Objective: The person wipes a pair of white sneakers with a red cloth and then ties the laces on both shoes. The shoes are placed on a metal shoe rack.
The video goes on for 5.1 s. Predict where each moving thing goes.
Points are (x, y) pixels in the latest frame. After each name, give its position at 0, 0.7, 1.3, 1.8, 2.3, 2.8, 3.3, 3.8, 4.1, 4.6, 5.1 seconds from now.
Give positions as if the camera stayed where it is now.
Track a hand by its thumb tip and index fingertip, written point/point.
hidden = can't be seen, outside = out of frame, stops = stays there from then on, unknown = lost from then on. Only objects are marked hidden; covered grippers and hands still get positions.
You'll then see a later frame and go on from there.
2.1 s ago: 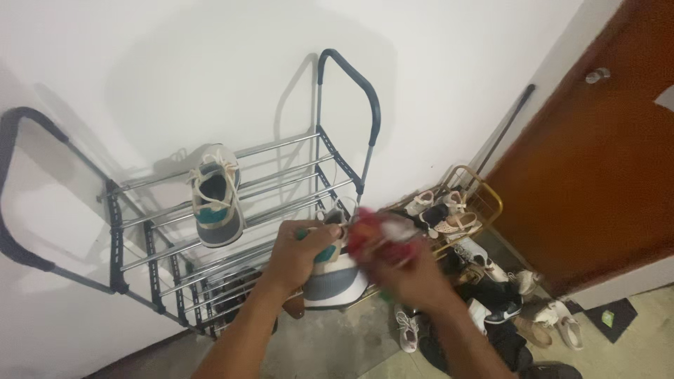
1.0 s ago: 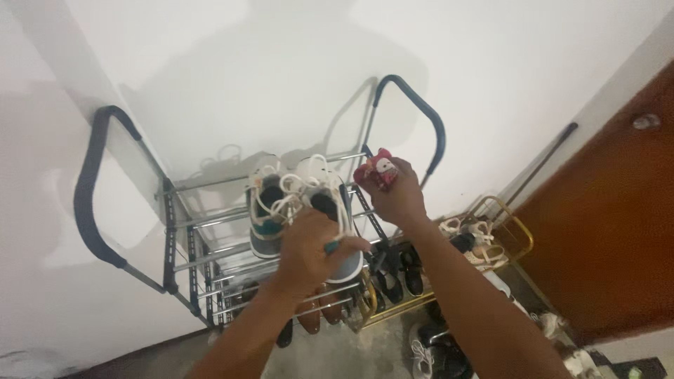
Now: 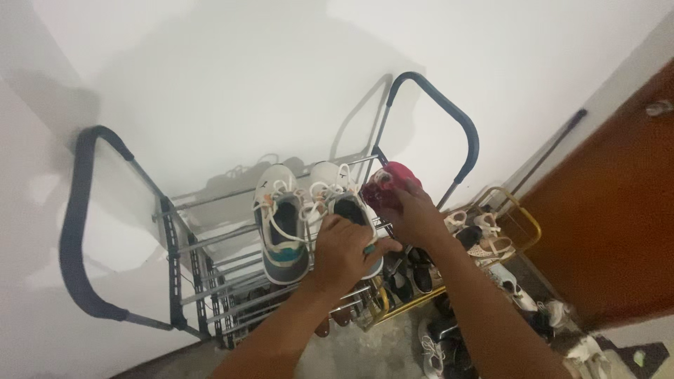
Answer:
white Puma sneaker: (342, 214) (363, 215) (358, 220) (357, 221) (356, 220) (394, 200) (376, 225) (363, 223) (356, 222) stops
red patterned cloth: (388, 187) (416, 176) stops
left hand: (401, 250)/(366, 251) (347, 191)/(342, 187) (342, 206)/(350, 185) (341, 207)/(351, 189) (357, 197)/(354, 195) (380, 175)/(381, 163) (385, 195)/(391, 181) (358, 188)/(352, 182) (349, 182)/(349, 177) (343, 221)/(333, 211) (343, 216)/(341, 210)
right hand: (384, 210)/(392, 184) (384, 219)/(376, 201) (385, 219)/(367, 211) (402, 165)/(396, 162) (378, 258)/(368, 235) (405, 220)/(416, 168) (412, 188)/(403, 145) (376, 192)/(373, 193) (380, 187)/(374, 193) (393, 188)/(391, 196) (405, 180)/(395, 180)

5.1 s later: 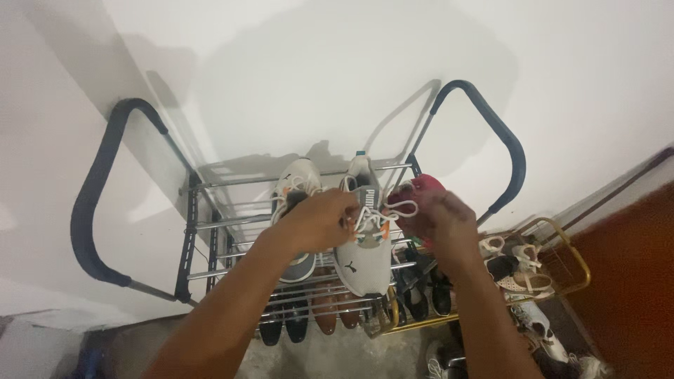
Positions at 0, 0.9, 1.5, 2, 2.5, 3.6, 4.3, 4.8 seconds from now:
white Puma sneaker: (364, 232) (361, 229) (358, 225) (360, 218) (358, 225) stops
left hand: (350, 226)/(350, 219) (352, 221)/(351, 212) (351, 215)/(345, 204) (350, 193)/(341, 200) (349, 209)/(345, 213) (343, 199)/(340, 196) (341, 202)/(342, 195) (336, 200)/(337, 198)
right hand: (424, 201)/(414, 199) (394, 220)/(391, 216) (397, 220)/(396, 216) (417, 197)/(407, 200) (408, 210)/(398, 211) (402, 197)/(392, 199) (403, 216)/(386, 207) (421, 199)/(392, 200)

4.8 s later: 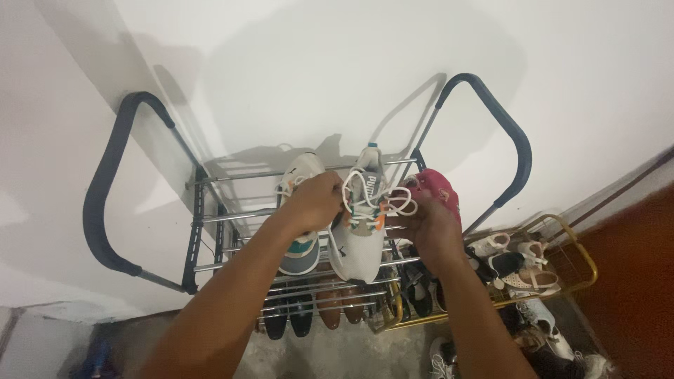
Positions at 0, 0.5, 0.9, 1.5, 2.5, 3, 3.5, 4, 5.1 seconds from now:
left hand: (340, 194)/(340, 192) (342, 193)/(342, 194) (346, 204)/(344, 198) (341, 198)/(341, 194) (346, 201)/(338, 203) (353, 211)/(343, 198) (341, 190)/(347, 191) (344, 201)/(341, 195) (331, 172)/(338, 182)
right hand: (424, 194)/(395, 195) (401, 204)/(390, 197) (400, 225)/(389, 210) (409, 201)/(401, 199) (394, 206)/(387, 204) (397, 203)/(390, 200) (402, 201)/(392, 200) (388, 206)/(381, 202) (409, 196)/(397, 203)

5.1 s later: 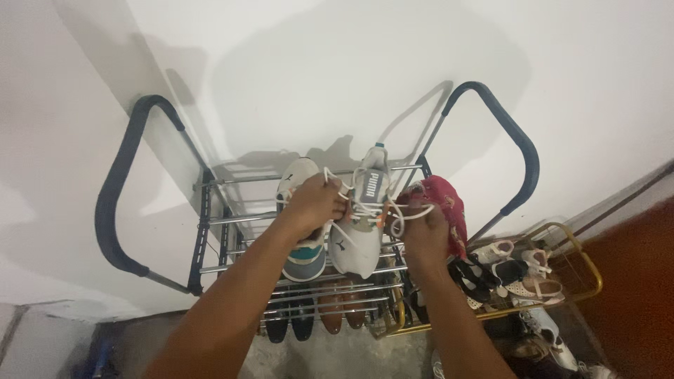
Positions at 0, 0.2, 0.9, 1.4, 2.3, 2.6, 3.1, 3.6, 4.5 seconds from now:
left hand: (335, 178)/(342, 187) (336, 178)/(342, 187) (328, 175)/(332, 182) (335, 186)/(339, 192) (339, 164)/(329, 150) (354, 169)/(352, 168) (363, 188)/(374, 183) (358, 185)/(366, 179) (361, 180)/(366, 175)
right hand: (413, 202)/(401, 209) (412, 201)/(402, 205) (411, 201)/(400, 205) (402, 204)/(391, 207) (421, 183)/(408, 190) (394, 177)/(394, 194) (412, 160)/(406, 167) (519, 112)/(516, 108) (434, 148)/(427, 153)

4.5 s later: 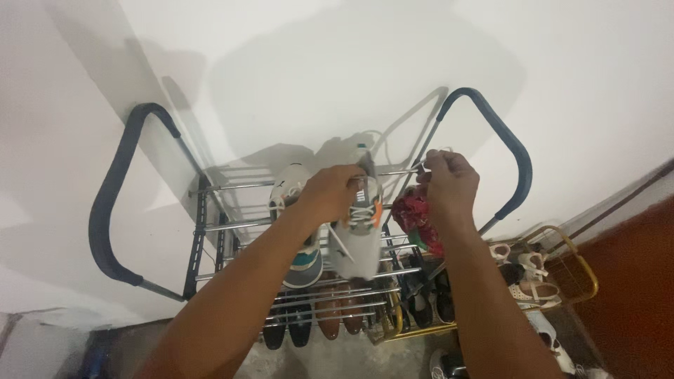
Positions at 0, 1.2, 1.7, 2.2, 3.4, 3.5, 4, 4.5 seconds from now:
left hand: (358, 185)/(363, 180) (259, 96)/(250, 91) (345, 196)/(344, 182) (350, 188)/(354, 178) (381, 165)/(368, 177) (378, 169)/(366, 179) (366, 172)/(367, 187) (368, 175)/(363, 192)
right hand: (430, 154)/(423, 159) (363, 208)/(370, 177) (374, 197)/(376, 173) (385, 203)/(394, 175) (368, 194)/(367, 185) (351, 199)/(351, 191) (403, 167)/(393, 162) (374, 192)/(383, 167)

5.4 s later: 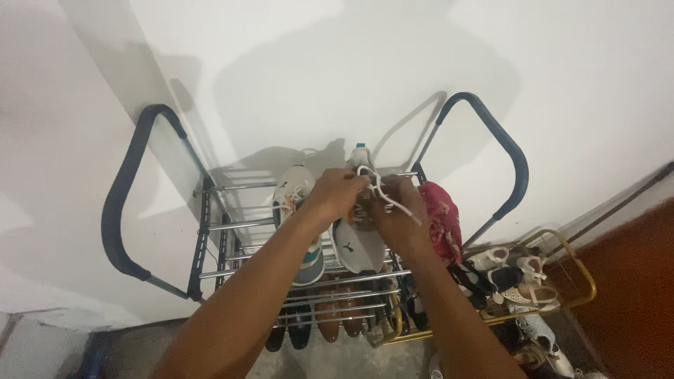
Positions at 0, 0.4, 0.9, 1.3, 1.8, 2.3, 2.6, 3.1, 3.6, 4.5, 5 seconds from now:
left hand: (366, 178)/(363, 194) (356, 177)/(351, 192) (343, 179)/(334, 183) (338, 176)/(332, 182) (362, 190)/(360, 189) (349, 206)/(340, 198) (366, 191)/(367, 191) (364, 199)/(369, 201) (362, 182)/(362, 202) (362, 184)/(359, 181) (365, 189)/(364, 197)
right hand: (375, 197)/(381, 188) (396, 197)/(396, 195) (421, 204)/(424, 200) (412, 225)/(411, 226) (421, 209)/(423, 207) (426, 210)/(426, 208) (402, 219)/(396, 216) (353, 159)/(350, 162) (369, 192)/(365, 178) (373, 194)/(368, 188) (381, 191)/(375, 183)

